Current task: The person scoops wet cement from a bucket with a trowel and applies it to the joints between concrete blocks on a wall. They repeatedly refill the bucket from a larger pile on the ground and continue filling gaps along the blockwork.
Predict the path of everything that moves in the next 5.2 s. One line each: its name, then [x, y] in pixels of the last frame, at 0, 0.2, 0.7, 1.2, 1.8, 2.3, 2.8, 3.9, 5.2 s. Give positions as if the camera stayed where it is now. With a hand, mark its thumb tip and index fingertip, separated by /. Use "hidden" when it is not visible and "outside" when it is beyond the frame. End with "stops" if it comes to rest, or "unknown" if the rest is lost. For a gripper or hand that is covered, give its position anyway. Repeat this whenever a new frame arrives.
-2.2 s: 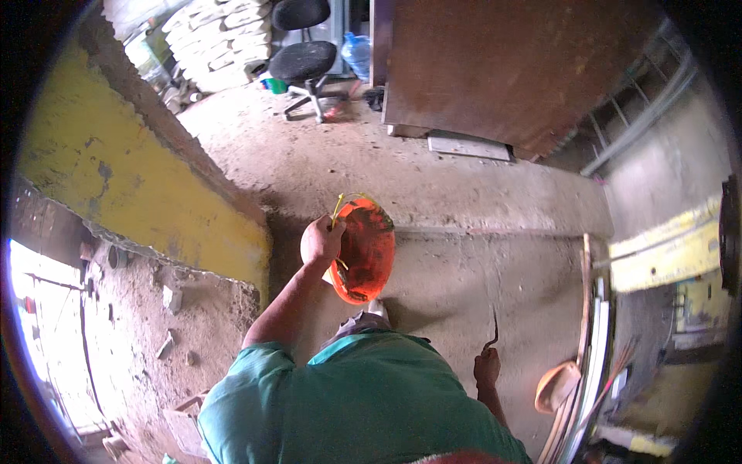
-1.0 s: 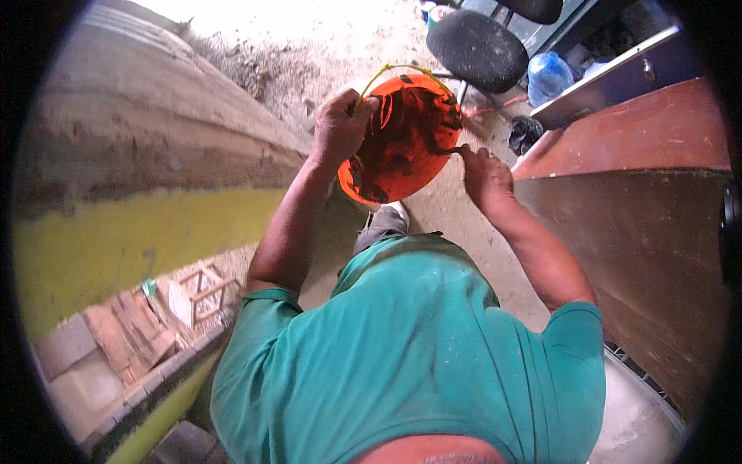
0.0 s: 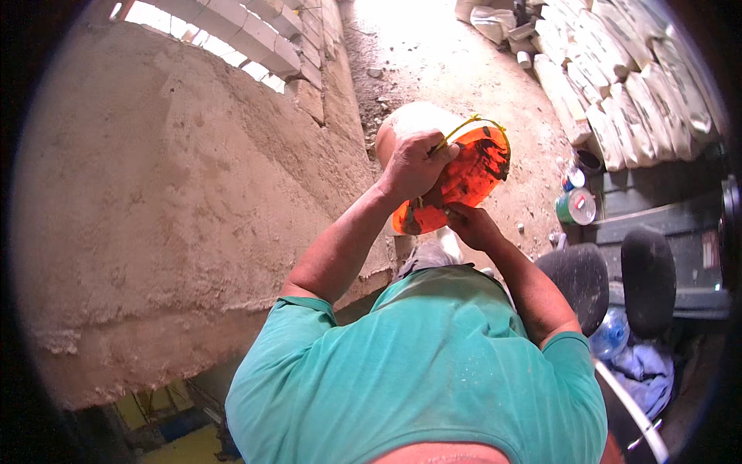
orange bucket with yellow handle: [452, 172] [433, 109] [392, 41] [361, 49] [343, 46] [345, 43] [376, 45] [385, 34] [393, 35]
metal trowel with wooden handle: [431, 200] [429, 154] [421, 67] [394, 36] [362, 33] [351, 29] [327, 46] [320, 55] [325, 57]
left hand: [457, 149]/[437, 157] [427, 86]/[416, 99] [356, 42]/[361, 46] [331, 56]/[336, 57] [322, 59]/[328, 60] [338, 54]/[347, 56] [381, 51]/[387, 57] [394, 33]/[404, 34] [405, 36]/[411, 35]
right hand: [450, 222]/[448, 205] [442, 169]/[438, 159] [451, 80]/[445, 78] [426, 35]/[419, 36] [387, 19]/[379, 22] [362, 12]/[355, 17] [343, 29]/[334, 34] [335, 43]/[331, 49] [331, 45]/[329, 51]

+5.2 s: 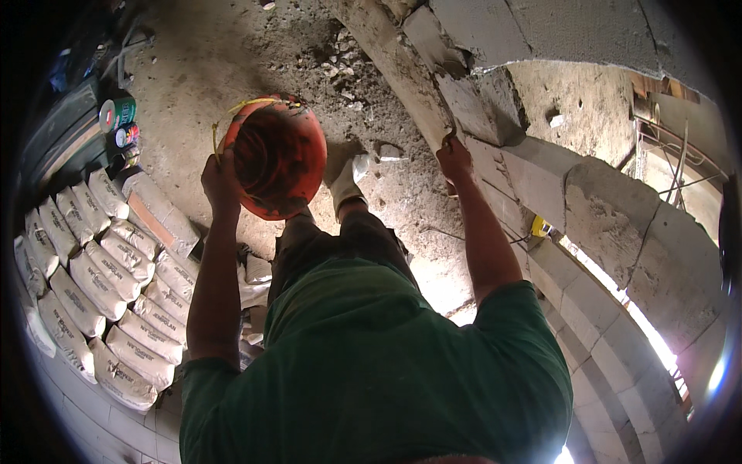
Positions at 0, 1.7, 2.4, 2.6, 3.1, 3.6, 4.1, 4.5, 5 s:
orange bucket with yellow handle: [272, 158] [250, 162] [250, 173] [249, 169] [250, 170] [256, 169] [258, 163] [251, 128] [211, 100]
metal trowel with wooden handle: [448, 121] [420, 44] [414, 50] [416, 60] [414, 53] [408, 38] [402, 30] [397, 15] [385, 7]
left hand: [228, 149]/[230, 162] [210, 161]/[212, 173] [208, 174]/[211, 186] [208, 174]/[212, 185] [209, 172]/[211, 183] [214, 172]/[217, 184] [216, 168]/[218, 181] [214, 121]/[215, 136] [183, 93]/[185, 107]
right hand: [444, 148]/[448, 140] [412, 79]/[415, 81] [403, 79]/[406, 84] [398, 91]/[402, 95] [406, 86]/[410, 88] [402, 72]/[407, 74] [395, 59]/[400, 59] [392, 49]/[396, 52] [381, 34]/[388, 37]

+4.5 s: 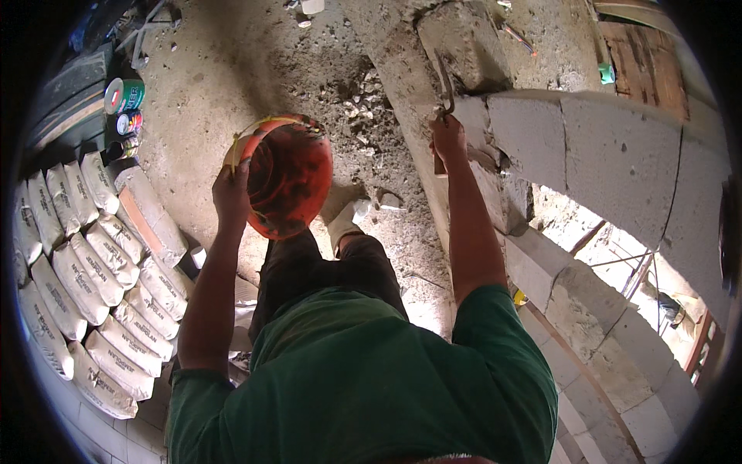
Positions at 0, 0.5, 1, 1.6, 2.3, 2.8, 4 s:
orange bucket with yellow handle: [283, 177] [246, 136] [238, 129] [241, 126] [285, 124] [355, 223] [419, 403]
metal trowel with wooden handle: [444, 87] [434, 73] [433, 43] [472, 49] [364, 173] [385, 289] [422, 334]
left hand: [246, 161]/[242, 175] [216, 119]/[214, 133] [207, 110]/[206, 113] [208, 100]/[206, 107] [274, 84]/[275, 72] [374, 185]/[368, 171] [454, 407]/[452, 409]
right hand: [431, 122]/[433, 125] [423, 103]/[428, 104] [420, 80]/[424, 83] [446, 85]/[446, 90] [355, 241]/[364, 227] [354, 323]/[361, 313] [384, 346]/[387, 334]

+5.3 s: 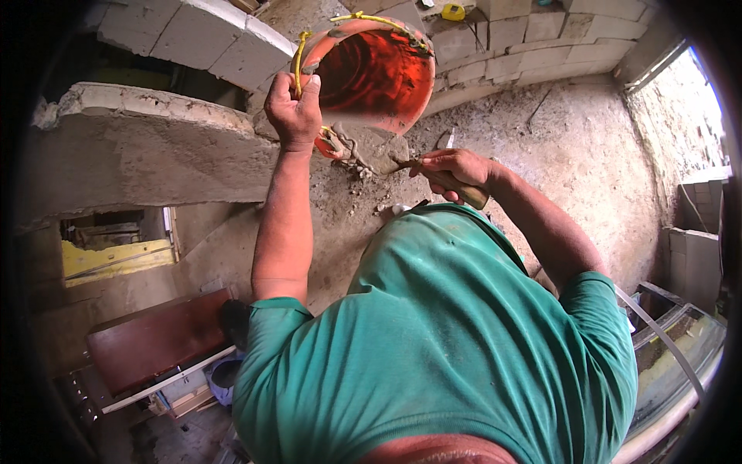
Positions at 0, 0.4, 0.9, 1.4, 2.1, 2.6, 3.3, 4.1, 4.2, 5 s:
orange bucket with yellow handle: [366, 84] [360, 66] [329, 29] [358, 68] [380, 92] [359, 136] [361, 166] [357, 164] [358, 166] [355, 171]
metal trowel with wooden handle: [380, 154] [409, 87] [442, 135] [436, 98] [411, 161] [459, 120] [435, 71] [427, 65] [421, 67] [422, 68]
left hand: [315, 78]/[305, 86] [304, 63]/[298, 70] [271, 32]/[264, 38] [300, 61]/[292, 67] [328, 70]/[319, 75] [326, 120]/[321, 122] [340, 160]/[338, 157] stops
right hand: [426, 163]/[414, 177] [442, 156]/[440, 138] [476, 177]/[475, 162] [488, 134]/[485, 121] [459, 189]/[450, 176] [458, 164]/[466, 155] [422, 94]/[429, 94] [415, 90]/[420, 87] [413, 92]/[418, 89] [409, 88]/[415, 86]

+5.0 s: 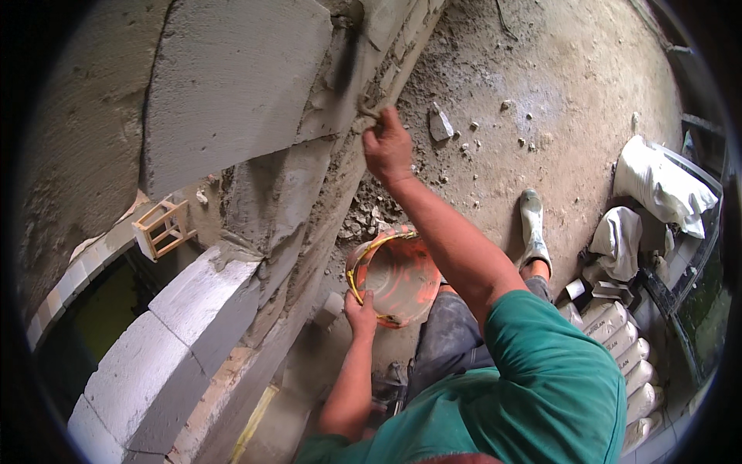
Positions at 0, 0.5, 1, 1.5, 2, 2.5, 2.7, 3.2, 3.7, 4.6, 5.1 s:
metal trowel with wooden handle: [357, 79] [372, 101] [363, 101] [363, 140] [370, 107] [413, 36] [394, 87] [348, 119] [356, 79] [428, 57] [531, 87]
right hand: [368, 128]/[376, 119] [370, 170]/[372, 159] [370, 173]/[370, 162] [375, 207]/[370, 193] [378, 169]/[381, 156] [391, 80]/[398, 71] [376, 140]/[380, 130] [352, 190]/[356, 172] [347, 134]/[358, 122] [399, 88]/[411, 88] [495, 59]/[497, 68]

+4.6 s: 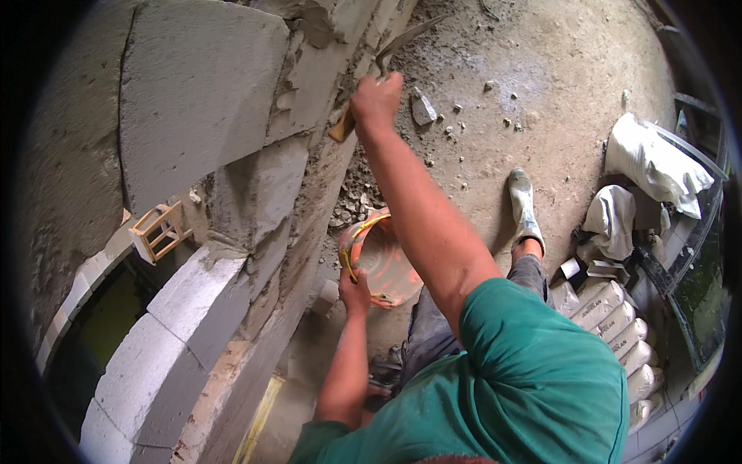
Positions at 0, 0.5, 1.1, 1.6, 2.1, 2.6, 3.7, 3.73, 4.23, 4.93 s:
orange bucket with yellow handle: [380, 260] [378, 260] [379, 254] [377, 252] [384, 258] [381, 262] [533, 244] [557, 243] hidden hidden
metal trowel with wooden handle: [400, 44] [508, 68] [469, 29] [455, 39] [397, 116] [352, 111] [655, 164] [669, 165] hidden hidden
left hand: [364, 273]/[356, 265] [357, 274]/[350, 273] [354, 271]/[346, 265] [356, 268]/[348, 263] [359, 274]/[351, 265] [361, 275]/[351, 269] [441, 290]/[421, 297] [465, 294]/[439, 303] unknown
right hand: [371, 78]/[384, 77] [469, 41]/[473, 51] [410, 22]/[433, 30] [408, 41]/[432, 43] [385, 141]/[392, 132] [340, 167]/[344, 149] [657, 236]/[659, 214] [665, 241]/[668, 220] unknown

